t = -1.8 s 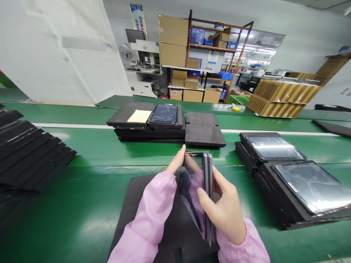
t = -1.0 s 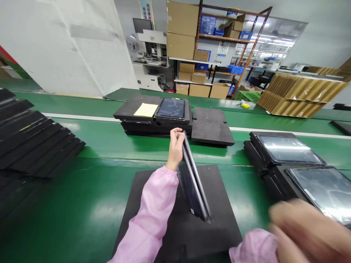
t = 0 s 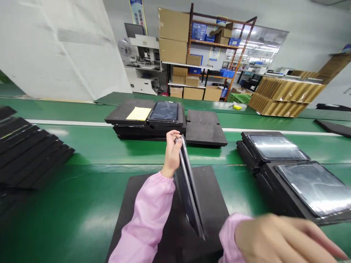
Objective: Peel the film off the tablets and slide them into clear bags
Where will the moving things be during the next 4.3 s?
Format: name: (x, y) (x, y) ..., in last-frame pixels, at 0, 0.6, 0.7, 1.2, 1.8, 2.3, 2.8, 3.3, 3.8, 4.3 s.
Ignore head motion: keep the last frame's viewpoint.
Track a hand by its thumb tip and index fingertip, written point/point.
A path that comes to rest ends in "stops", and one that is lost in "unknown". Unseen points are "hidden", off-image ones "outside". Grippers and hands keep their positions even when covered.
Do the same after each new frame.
left hand: (180, 137)/(177, 134) (183, 139)/(181, 134) (183, 139)/(183, 132) (181, 137)/(182, 130) (184, 139)/(184, 132) (185, 140)/(186, 134) (181, 137)/(181, 132) (187, 139)/(186, 134) stops
right hand: (217, 229)/(219, 208) (185, 169)/(189, 162) (186, 166)/(187, 156) (190, 160)/(184, 151) (191, 164)/(187, 154) (191, 165)/(187, 154) (189, 160)/(185, 152) (193, 168)/(189, 159) (185, 189)/(186, 166) (191, 185)/(187, 170)

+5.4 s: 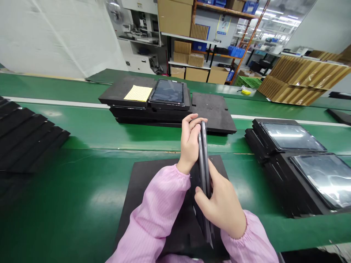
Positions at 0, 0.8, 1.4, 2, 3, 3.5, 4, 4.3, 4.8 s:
grey tablet: (202, 183) (201, 180) (205, 182) (206, 184) (194, 226) (175, 229) (175, 223) (179, 217) (169, 216)
grey tablet: (207, 181) (206, 179) (217, 175) (211, 182) (220, 190) stops
left hand: (198, 124)/(197, 118) (197, 123)/(197, 118) (216, 162)/(216, 138) (208, 200)/(212, 202) (191, 230)/(181, 203) (175, 235)/(175, 216) (171, 215)/(179, 222) (176, 208)/(181, 214) (131, 188)/(134, 176)
right hand: (201, 190)/(195, 156) (198, 189)/(195, 157) (215, 191)/(208, 174) (224, 214)/(215, 189) (234, 173)/(232, 183) (198, 239)/(197, 210) (187, 231)/(184, 225) (189, 219)/(185, 219) (195, 232)/(184, 222)

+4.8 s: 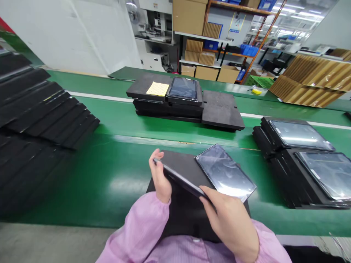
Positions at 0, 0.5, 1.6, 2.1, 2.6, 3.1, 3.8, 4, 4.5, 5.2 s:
grey tablet: (186, 184) (195, 186) (198, 176) (200, 179) (200, 179) (198, 176) (210, 169) (207, 168) (202, 168) (204, 156)
grey tablet: (225, 173) (225, 173) (225, 173) (225, 178) (226, 179) (231, 181) (220, 167) (217, 163) (207, 165) (210, 154)
left hand: (157, 162)/(158, 154) (188, 122)/(191, 133) (196, 119)/(197, 129) (197, 121)/(198, 129) (198, 123)/(199, 130) (195, 122)/(196, 129) (202, 119)/(204, 124) (201, 119)/(200, 121) (198, 116)/(193, 113) (198, 110)/(202, 108)
right hand: (208, 194)/(198, 190) (194, 198)/(192, 183) (197, 190)/(196, 176) (236, 178)/(241, 170) (234, 179)/(244, 173) (246, 184)/(250, 188) (225, 171)/(219, 172) (221, 173)/(216, 171) (206, 166)/(204, 152) (207, 143)/(201, 130)

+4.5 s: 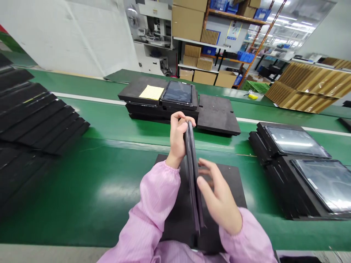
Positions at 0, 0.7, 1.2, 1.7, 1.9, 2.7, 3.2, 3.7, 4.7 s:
grey tablet: (191, 179) (195, 164) (196, 164) (199, 163) stops
grey tablet: (197, 176) (202, 162) (204, 162) (207, 161) stops
left hand: (188, 122)/(183, 119) (190, 115)/(194, 113) (196, 116)/(203, 117) stops
right hand: (197, 177)/(195, 161) (198, 152)/(194, 136) (203, 156)/(199, 139) (207, 153)/(202, 137) stops

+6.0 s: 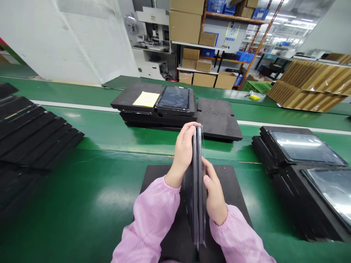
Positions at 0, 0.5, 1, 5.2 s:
grey tablet: (194, 186) (195, 188) (200, 214) (198, 223)
grey tablet: (200, 186) (202, 187) (209, 215) (205, 222)
left hand: (192, 127)/(200, 128) (193, 127)/(201, 128) (219, 186)/(224, 147) (194, 179)/(191, 149)
right hand: (205, 173)/(198, 156) (202, 173)/(198, 156) (210, 180)/(222, 147) (208, 183)/(201, 163)

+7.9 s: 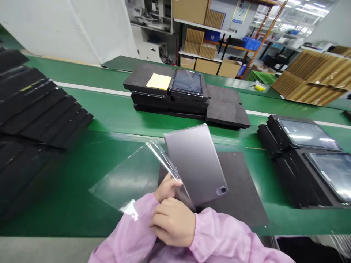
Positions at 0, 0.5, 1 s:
clear plastic film: (134, 183) (126, 180) (189, 165)
right hand: (146, 227)/(152, 228) (136, 233)/(143, 229) (192, 179)/(192, 182)

